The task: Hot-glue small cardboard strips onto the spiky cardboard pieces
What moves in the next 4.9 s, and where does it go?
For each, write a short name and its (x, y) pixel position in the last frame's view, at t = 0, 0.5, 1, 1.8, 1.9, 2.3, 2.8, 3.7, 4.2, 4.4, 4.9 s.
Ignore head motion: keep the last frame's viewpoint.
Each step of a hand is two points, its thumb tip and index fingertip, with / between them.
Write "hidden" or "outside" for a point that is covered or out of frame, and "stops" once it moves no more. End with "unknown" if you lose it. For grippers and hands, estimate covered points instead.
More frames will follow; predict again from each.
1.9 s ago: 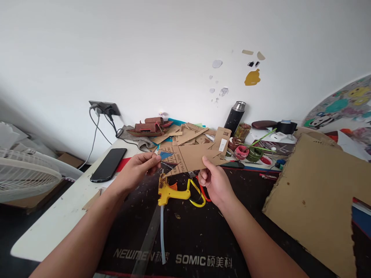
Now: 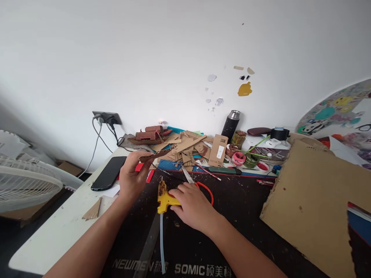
yellow hot glue gun: (165, 199) (177, 183) (198, 167) (204, 165) stops
left hand: (151, 158)/(152, 156) (148, 157)/(153, 155) (146, 159)/(152, 155) (147, 159)/(154, 156) (147, 159)/(153, 155) (147, 159)/(153, 155) (148, 159)/(154, 156) (147, 159)/(154, 155) (144, 160)/(153, 155) (146, 158)/(152, 155) (143, 159)/(153, 154)
right hand: (170, 208)/(169, 195) (174, 188)/(173, 184) (197, 165)/(191, 173) (204, 164)/(192, 173) (204, 164)/(193, 173) (205, 161)/(197, 174) (204, 161)/(197, 177) (203, 162)/(198, 178) stops

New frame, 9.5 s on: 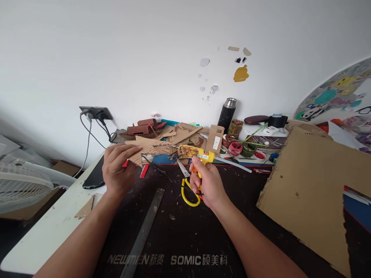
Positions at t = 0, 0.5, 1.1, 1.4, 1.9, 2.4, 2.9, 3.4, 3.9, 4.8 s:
spiky cardboard cutout: (142, 148) (136, 146) (137, 147) (135, 146) (151, 154) (155, 155) (155, 155) (155, 155) (155, 154) (122, 139)
yellow hot glue gun: (199, 156) (198, 156) (163, 190) (154, 200) (155, 205) stops
left hand: (130, 157)/(142, 149) (131, 153)/(140, 146) (130, 156)/(142, 148) (132, 152)/(140, 147) (144, 159)/(154, 156) (149, 162)/(160, 158) (148, 162)/(160, 158) (148, 162)/(159, 159) (148, 163)/(160, 158) (124, 146)/(119, 144)
right hand: (193, 155)/(191, 172) (191, 156)/(186, 170) (163, 197)/(165, 191) (158, 197)/(160, 192) (191, 154)/(181, 167) (191, 154)/(184, 170) (187, 157)/(185, 171) (187, 158)/(186, 171) (187, 158)/(186, 171) (186, 158)/(191, 176)

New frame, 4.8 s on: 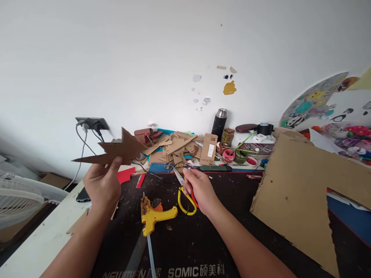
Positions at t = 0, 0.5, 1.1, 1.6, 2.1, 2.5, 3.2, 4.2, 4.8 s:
spiky cardboard cutout: (120, 150) (136, 154) (167, 163) (183, 162) (184, 170) stops
left hand: (122, 157)/(117, 155) (128, 157)/(126, 147) (156, 172)/(157, 173) (167, 184)/(170, 175) (146, 161)/(146, 183) (150, 167)/(145, 185) (151, 170)/(144, 183) (150, 167)/(143, 182) (149, 165)/(146, 183)
right hand: (182, 167)/(187, 184) (162, 188)/(166, 195) (181, 168)/(180, 190) (194, 158)/(200, 180) (191, 162)/(198, 175) (191, 161)/(199, 175) (191, 161)/(200, 176) (191, 161)/(199, 174) (190, 161)/(198, 177)

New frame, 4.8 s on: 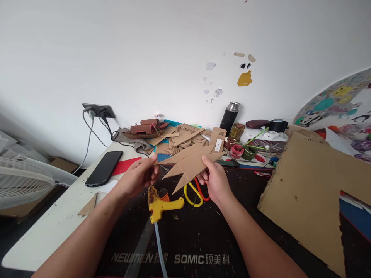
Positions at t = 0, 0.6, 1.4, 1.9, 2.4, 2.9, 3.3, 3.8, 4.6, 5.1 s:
spiky cardboard cutout: (191, 161) (191, 162) (192, 161) (192, 161) (193, 159) (193, 159) (191, 161) (191, 161) (173, 156) (169, 156)
left hand: (159, 155)/(155, 173) (162, 159)/(153, 172) (156, 155)/(158, 161) (160, 163)/(159, 168) (157, 162)/(156, 167) (155, 151)/(158, 162) (161, 156)/(157, 171) (157, 155)/(153, 167) (155, 163)/(164, 159) (153, 159)/(157, 161)
right hand: (200, 154)/(207, 170) (201, 153)/(207, 171) (202, 152)/(209, 172) (202, 152)/(208, 171) (203, 152)/(209, 170) (203, 151)/(210, 171) (201, 153)/(207, 172) (200, 154)/(207, 171) (199, 154)/(198, 170) (195, 157)/(193, 173)

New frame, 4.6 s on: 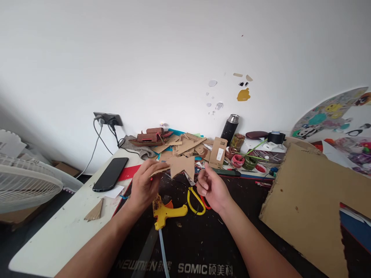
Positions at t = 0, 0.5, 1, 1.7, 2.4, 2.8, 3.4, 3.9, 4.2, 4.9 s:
spiky cardboard cutout: (179, 163) (175, 163) (176, 165) (189, 170) (198, 163) (197, 164) (199, 162) (201, 161) (202, 161) (190, 166)
left hand: (162, 169)/(170, 166) (161, 165)/(164, 167) (160, 168)/(166, 165) (170, 177)/(178, 169) (175, 168)/(171, 169) (170, 164)/(161, 178) (178, 177)/(172, 190) (178, 176)/(172, 188) (175, 174)/(169, 184) (185, 180)/(174, 187)
right hand: (203, 162)/(201, 177) (200, 165)/(197, 180) (198, 167)/(194, 183) (198, 167)/(194, 180) (204, 162)/(199, 171) (204, 163)/(199, 169) (205, 163)/(202, 172) (206, 162)/(205, 176) (208, 161)/(206, 175) (191, 173)/(192, 184)

